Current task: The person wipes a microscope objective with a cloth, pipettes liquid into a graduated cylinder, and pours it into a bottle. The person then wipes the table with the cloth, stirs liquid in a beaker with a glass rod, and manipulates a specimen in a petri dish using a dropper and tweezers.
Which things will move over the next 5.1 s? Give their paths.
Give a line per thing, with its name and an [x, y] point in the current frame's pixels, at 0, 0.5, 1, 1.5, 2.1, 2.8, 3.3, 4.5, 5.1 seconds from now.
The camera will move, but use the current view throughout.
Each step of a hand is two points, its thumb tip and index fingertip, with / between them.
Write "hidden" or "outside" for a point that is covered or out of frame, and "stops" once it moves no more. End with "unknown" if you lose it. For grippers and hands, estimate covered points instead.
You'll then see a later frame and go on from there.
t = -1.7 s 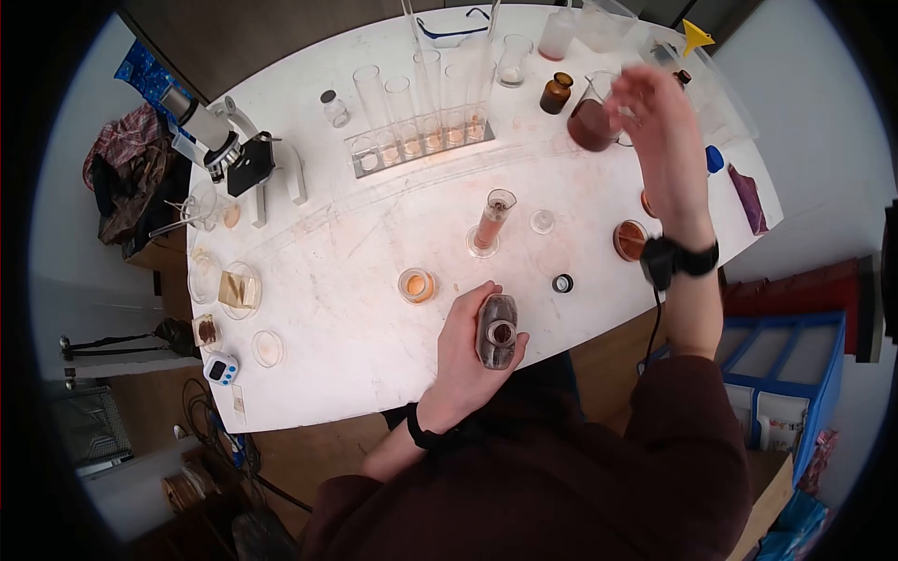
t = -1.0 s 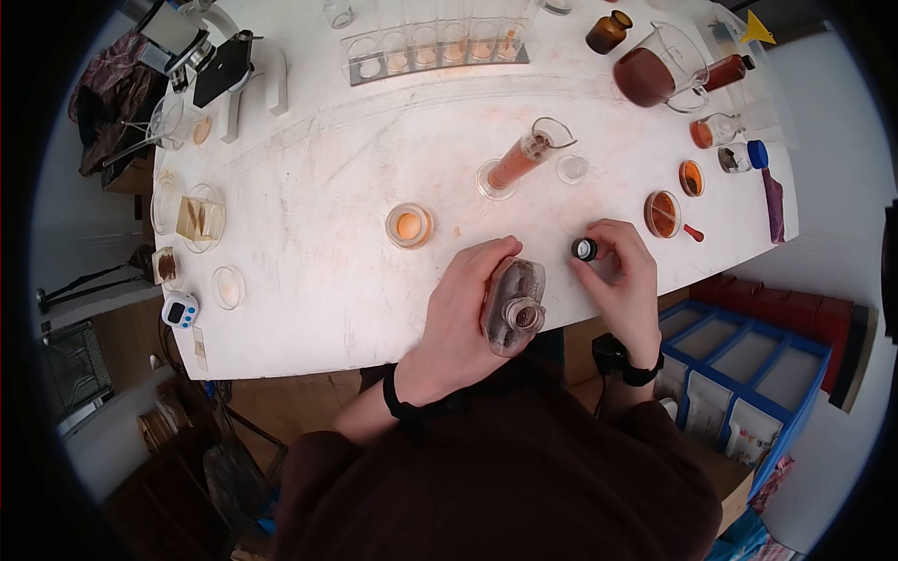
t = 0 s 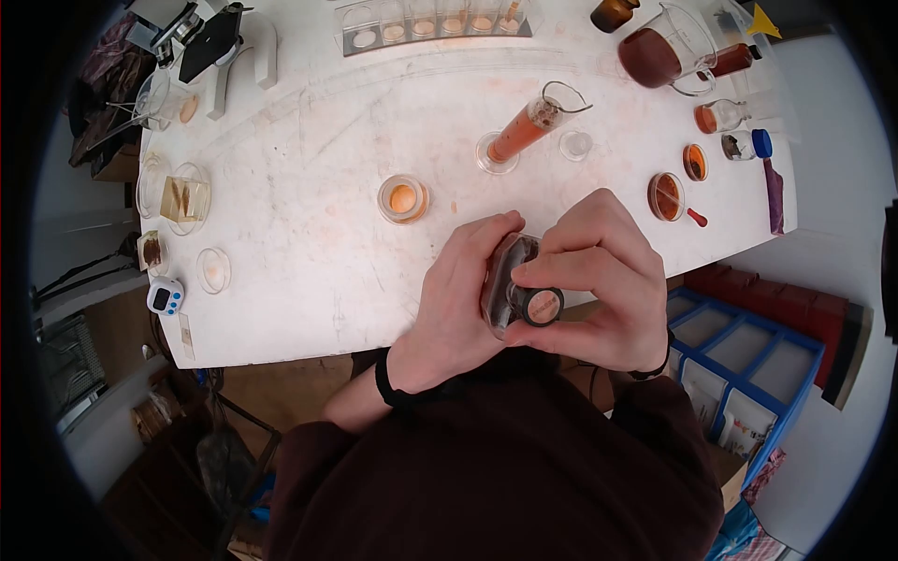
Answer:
flat glass bottle of red liquid: [509, 285] [513, 287] [503, 289] [499, 290] [492, 288] [492, 289] [494, 287] [513, 286] [512, 285]
right hand: [507, 335]/[523, 279] [485, 339]/[550, 262] [508, 338]/[536, 294] [524, 337]/[537, 282] [498, 340]/[526, 301] [487, 327]/[539, 305] [512, 317]/[526, 311] [510, 345]/[530, 268] [509, 340]/[528, 263]

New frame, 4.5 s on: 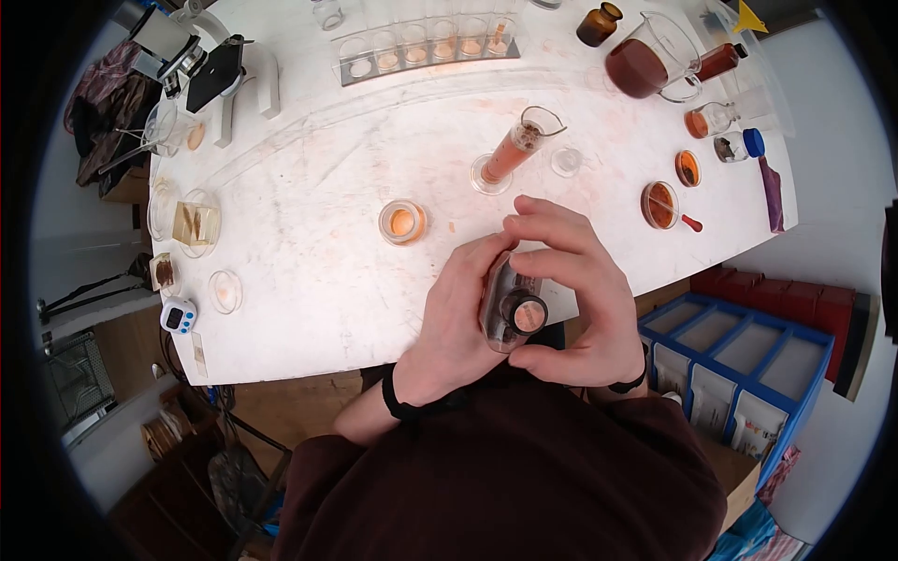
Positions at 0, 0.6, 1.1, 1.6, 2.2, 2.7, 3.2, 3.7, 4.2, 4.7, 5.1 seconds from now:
flat glass bottle of red liquid: [508, 300] [509, 298] [502, 291] [705, 253] [695, 11] [674, 29] stops
black screw cap: [528, 316] [530, 314] [521, 311] [795, 257] hidden hidden [697, 7] stops
left hand: [537, 312]/[507, 237] [539, 307]/[507, 237] [536, 309]/[504, 238] [536, 352]/[520, 277] [499, 333]/[504, 308] [447, 442]/[460, 426] outside outside/[256, 519] outside/[280, 527] outside/[256, 439] [360, 288]/[324, 176]
right hand: [504, 354]/[517, 282] [502, 350]/[516, 277] [493, 339]/[519, 281] [762, 270]/[776, 207] outside [692, 11]/[698, 5] [711, 42]/[707, 14] [537, 275]/[532, 238] [526, 279]/[522, 240] [564, 231]/[582, 164] [514, 188]/[539, 116]

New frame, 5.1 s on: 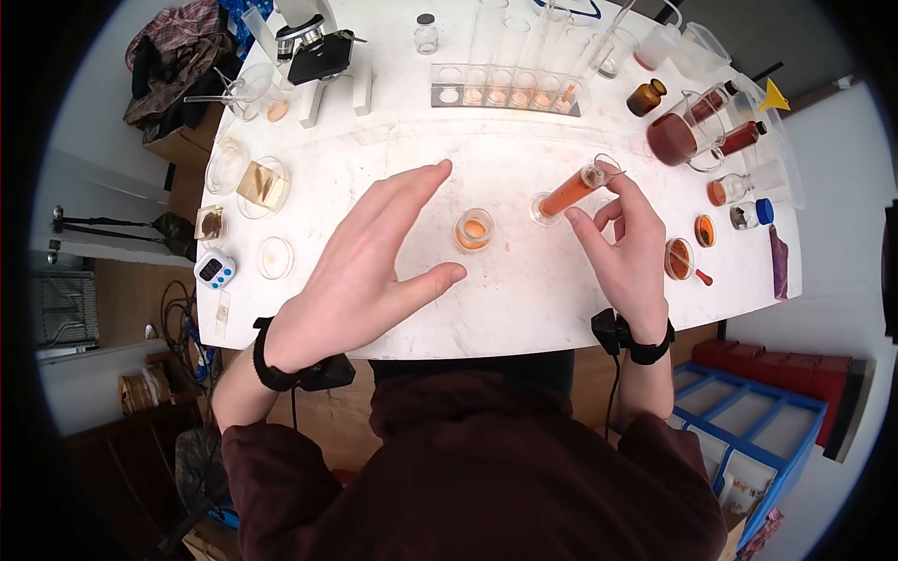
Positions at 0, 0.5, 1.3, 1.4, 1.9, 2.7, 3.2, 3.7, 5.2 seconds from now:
glass graduated cylinder: [575, 189] [577, 185] [565, 179] [556, 183] [526, 206] [521, 200] [512, 199] [510, 197] [524, 199]
clear wide-mouth glass bottle: [474, 230] [472, 230] [463, 213] [464, 216] [464, 214] [458, 221] [456, 211] [458, 211] [463, 216]
left hand: [446, 265]/[445, 165] [478, 257]/[484, 198] [468, 241]/[464, 180] [468, 246]/[462, 185] [456, 238]/[454, 177] [459, 243]/[459, 179] [453, 233]/[452, 170] [457, 233]/[455, 172] [459, 237]/[460, 180]
right hand: [574, 216]/[600, 164] [569, 195]/[582, 174] [529, 195]/[559, 161] [527, 199]/[549, 164] [524, 210]/[526, 171] [525, 202]/[525, 167] [516, 209]/[509, 168] [521, 210]/[506, 164] [534, 211]/[514, 172]

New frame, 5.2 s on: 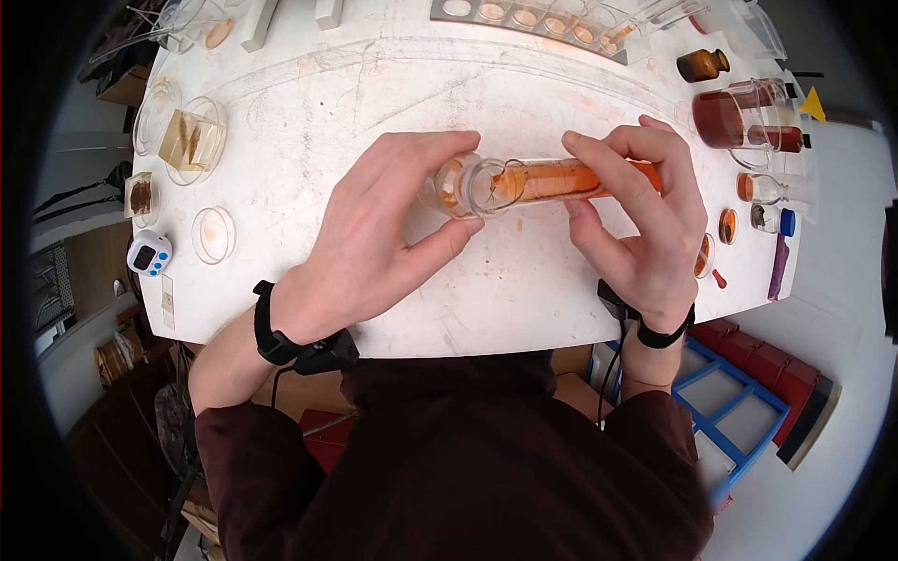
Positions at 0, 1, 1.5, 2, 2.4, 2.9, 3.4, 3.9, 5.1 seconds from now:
glass graduated cylinder: [564, 180] [563, 186] [566, 187] [580, 177] [600, 168] [606, 193] [609, 213] [610, 217] [606, 224]
clear wide-mouth glass bottle: [467, 187] [470, 193] [468, 196] [477, 197] [480, 201] [486, 220] [482, 223] [478, 225] hidden
left hand: [461, 221]/[472, 139] [465, 228]/[479, 151] [467, 229]/[481, 153] [470, 232]/[481, 154] [471, 240]/[484, 156] [471, 256]/[489, 172] unknown
right hand: [576, 200]/[567, 145] [586, 207]/[568, 157] [597, 201]/[568, 156] [595, 200]/[574, 144] [598, 190]/[602, 144] [631, 204]/[633, 173] [636, 218]/[644, 202] [646, 223]/[644, 210] [651, 227]/[649, 220]

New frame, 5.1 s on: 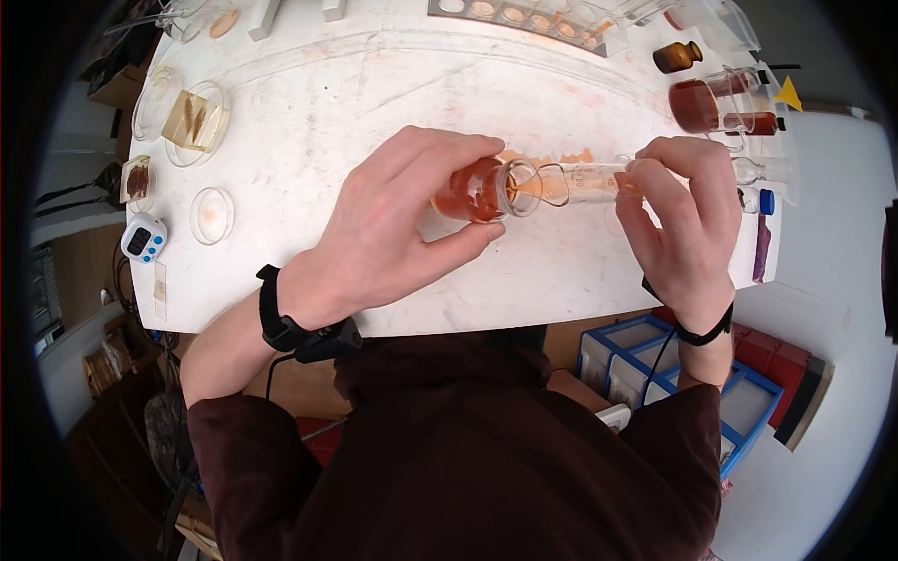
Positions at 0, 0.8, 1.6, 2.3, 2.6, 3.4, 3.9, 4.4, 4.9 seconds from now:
glass graduated cylinder: [596, 181] [600, 183] [593, 181] [620, 168] [679, 115] [612, 77] stops
clear wide-mouth glass bottle: hidden [481, 189] [481, 191] [484, 188] [484, 172] [442, 126] [430, 107] [424, 103] [416, 92]
right hand: [637, 188]/[634, 171] [638, 195]/[629, 172] [639, 191]/[620, 169] [627, 181]/[635, 150] [657, 131]/[680, 101] [604, 75]/[619, 65] [682, 110]/[692, 77] [675, 197]/[622, 204] [611, 231]/[588, 231]

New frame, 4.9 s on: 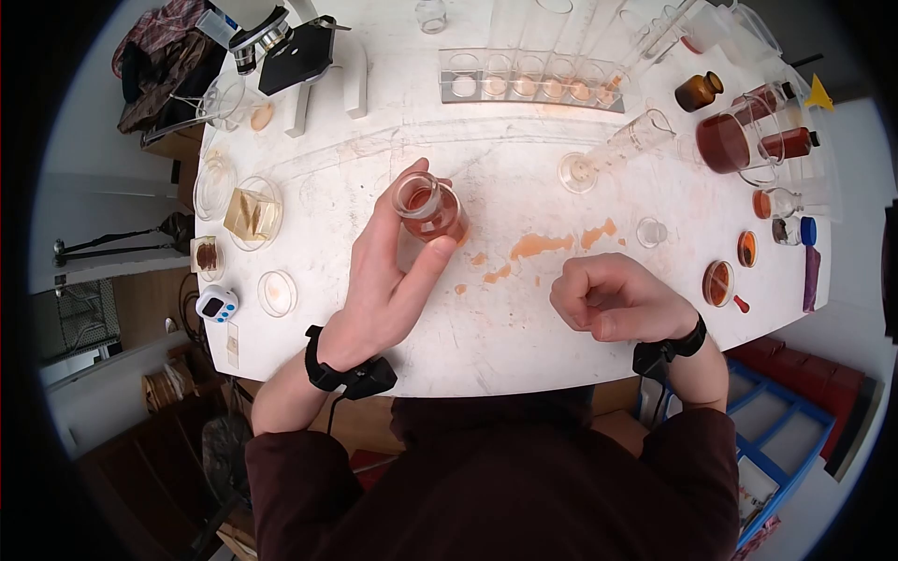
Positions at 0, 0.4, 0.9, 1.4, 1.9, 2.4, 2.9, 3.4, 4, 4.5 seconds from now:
clear wide-mouth glass bottle: [428, 208] [418, 222] [427, 220] [434, 230] [443, 232] [433, 226] [433, 220] [454, 253] [479, 288] [495, 308]
clear glass stopper: [651, 231] [651, 231] [651, 231] [651, 231] [651, 231] [651, 231] [651, 231] [651, 231] [654, 232] [621, 295]
left hand: [448, 239]/[421, 166] [426, 249]/[391, 162] [450, 253]/[400, 160] [452, 258]/[430, 178] [461, 258]/[444, 198] [460, 257]/[437, 195] [454, 252]/[433, 173] [474, 284]/[458, 206] [492, 315]/[487, 240] [497, 334]/[505, 266]
right hand: [592, 334]/[587, 321] [574, 343]/[569, 331] [566, 345]/[562, 334] [562, 348]/[561, 337] [559, 349]/[561, 340] [559, 376]/[577, 358] [553, 371]/[575, 354] [588, 333]/[610, 318] [656, 251]/[670, 228] [607, 310]/[631, 281]

